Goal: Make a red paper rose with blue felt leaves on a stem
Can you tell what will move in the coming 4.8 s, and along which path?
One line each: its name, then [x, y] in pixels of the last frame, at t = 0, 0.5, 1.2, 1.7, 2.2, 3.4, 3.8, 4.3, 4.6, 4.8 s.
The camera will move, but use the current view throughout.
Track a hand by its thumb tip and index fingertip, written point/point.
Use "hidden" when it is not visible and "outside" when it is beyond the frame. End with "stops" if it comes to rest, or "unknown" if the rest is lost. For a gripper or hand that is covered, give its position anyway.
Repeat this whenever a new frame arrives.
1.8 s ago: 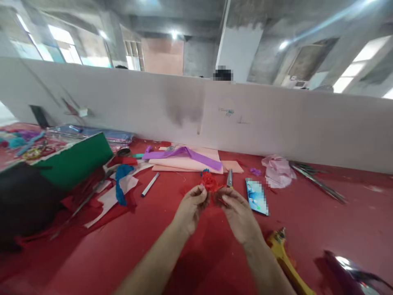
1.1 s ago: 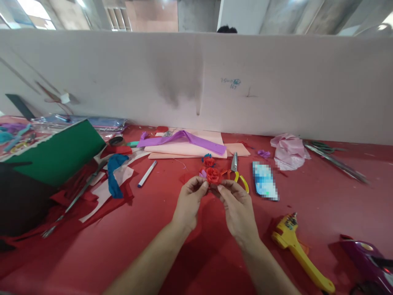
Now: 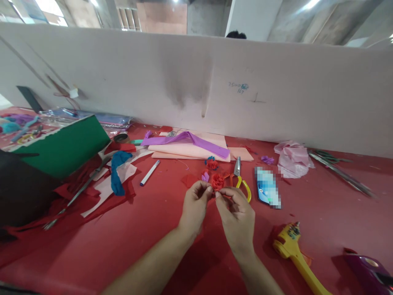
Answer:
red paper rose: [217, 182] [204, 172] [212, 182] [216, 180] [223, 183] [218, 181] [225, 187] [215, 187] [215, 182] [219, 182]
left hand: [215, 187]/[212, 191] [205, 180]/[201, 185] [218, 190]/[214, 186] [216, 189]/[213, 189] [219, 192]/[218, 193] [220, 191]/[216, 195] [226, 200]/[221, 199] [221, 195]/[218, 190] [219, 191]/[216, 189] [221, 194]/[217, 191]
right hand: [219, 194]/[217, 193] [221, 206]/[216, 205] [234, 191]/[230, 189] [234, 189]/[231, 194] [226, 195]/[229, 189] [229, 195]/[234, 186] [224, 194]/[234, 187] [245, 197]/[248, 192] [228, 192]/[231, 187] [223, 194]/[227, 188]

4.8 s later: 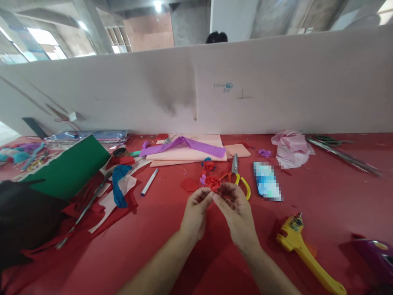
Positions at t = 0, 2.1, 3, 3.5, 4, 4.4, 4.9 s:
red paper rose: [212, 184] [171, 164] [144, 162] [158, 168] [164, 171] [159, 168] [161, 167]
left hand: [216, 195]/[212, 193] [176, 172]/[173, 171] [151, 173]/[146, 177] [159, 177]/[157, 176] [166, 180]/[164, 179] [164, 176]/[161, 177] [169, 179]/[170, 175]
right hand: [216, 195]/[221, 188] [238, 184]/[237, 187] [213, 186]/[210, 183] [198, 184]/[198, 185] [200, 183]/[201, 181] [195, 176]/[193, 178] [193, 187]/[194, 187]

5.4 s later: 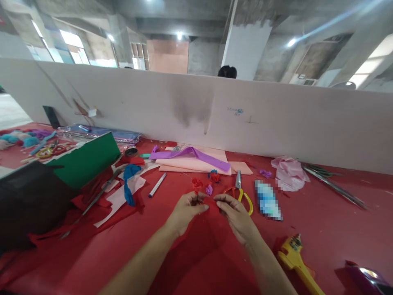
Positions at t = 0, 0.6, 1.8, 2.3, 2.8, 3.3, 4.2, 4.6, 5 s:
red paper rose: [197, 184] [196, 185] [197, 181] [203, 184] [207, 185] [211, 188] [209, 199] [211, 203] [212, 198]
red paper petal: [211, 204] [208, 203] [209, 218] [206, 219] [205, 218] [206, 215] [210, 222] stops
yellow hot glue gun: [296, 261] [296, 261] [296, 261] [277, 250] [259, 238] [239, 226] [242, 242] [240, 237] [236, 228]
left hand: [210, 208]/[208, 199] [210, 204]/[207, 196] [200, 194]/[201, 193] [202, 196]/[198, 194] [204, 196]/[202, 195] [207, 199]/[207, 199] [203, 215]/[204, 211] [203, 212]/[206, 214] [202, 208]/[206, 215]
right hand: [217, 201]/[215, 198] [212, 206]/[213, 205] [278, 246]/[274, 241] unknown

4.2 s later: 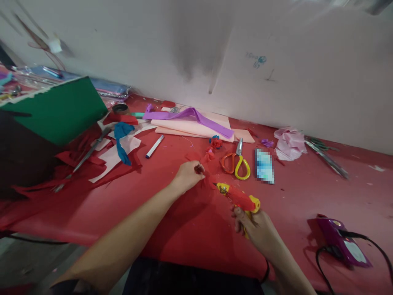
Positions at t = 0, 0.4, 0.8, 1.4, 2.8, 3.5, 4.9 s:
red paper rose: [210, 162] [212, 166] [213, 161] [214, 162] [213, 160] [212, 154] [215, 167]
yellow hot glue gun: [240, 199] [239, 195] [237, 188] [233, 185] [234, 186] [233, 186] [277, 211]
left hand: [203, 176]/[204, 173] [203, 174]/[205, 175] [202, 170]/[205, 176] [202, 172]/[206, 178] [206, 170]/[208, 178] stops
right hand: [234, 206]/[237, 229] [232, 203]/[235, 225] [228, 195]/[226, 207] [224, 192]/[228, 210] [224, 190]/[229, 208] [222, 190]/[225, 205] [236, 195]/[231, 183]

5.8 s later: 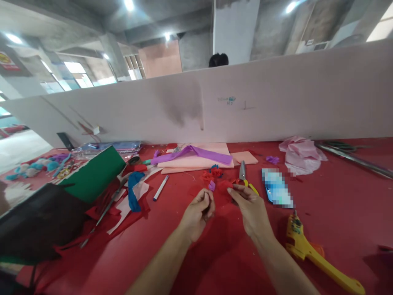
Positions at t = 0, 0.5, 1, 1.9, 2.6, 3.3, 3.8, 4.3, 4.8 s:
red paper rose: [208, 177] [207, 184] [213, 188] [216, 191] [218, 195] [214, 196] [212, 194] [206, 189] [206, 193]
red paper petal: [225, 189] [228, 188] [225, 194] [225, 198] [220, 201] [216, 203] [216, 200] [218, 193] [225, 198]
left hand: [209, 193]/[212, 201] [213, 200]/[214, 207] [220, 203]/[217, 205] [222, 206]/[219, 205] [221, 207]/[220, 204] [216, 205]/[216, 203] [215, 203]/[215, 200] [214, 203]/[211, 205] [213, 203]/[211, 209]
right hand: [229, 189]/[232, 187] [232, 189]/[233, 189] [230, 191]/[228, 190] [230, 192]/[225, 196] [222, 201]/[222, 195] [218, 203]/[217, 198] [221, 203]/[222, 198] [222, 199]/[223, 200] [229, 202]/[228, 194]

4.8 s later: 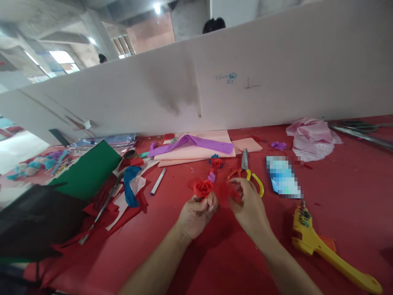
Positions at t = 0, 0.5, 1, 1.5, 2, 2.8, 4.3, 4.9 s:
red paper rose: [203, 188] [212, 196] [220, 195] [219, 193] [215, 187] [215, 190] [211, 192] [209, 193]
red paper petal: [225, 191] [215, 203] hidden hidden hidden hidden hidden hidden
left hand: [210, 200]/[208, 205] [212, 208]/[212, 199] [216, 208]/[218, 201] [214, 201]/[216, 199] [213, 196]/[212, 194] [218, 201]/[218, 195] [217, 203]/[215, 198] [214, 205]/[213, 201]
right hand: [229, 195]/[228, 186] [212, 205]/[210, 197] [214, 205]/[214, 198] [212, 205]/[214, 185] [206, 206]/[218, 188] [217, 201]/[218, 193] [216, 205]/[216, 204] [212, 204]/[217, 199]

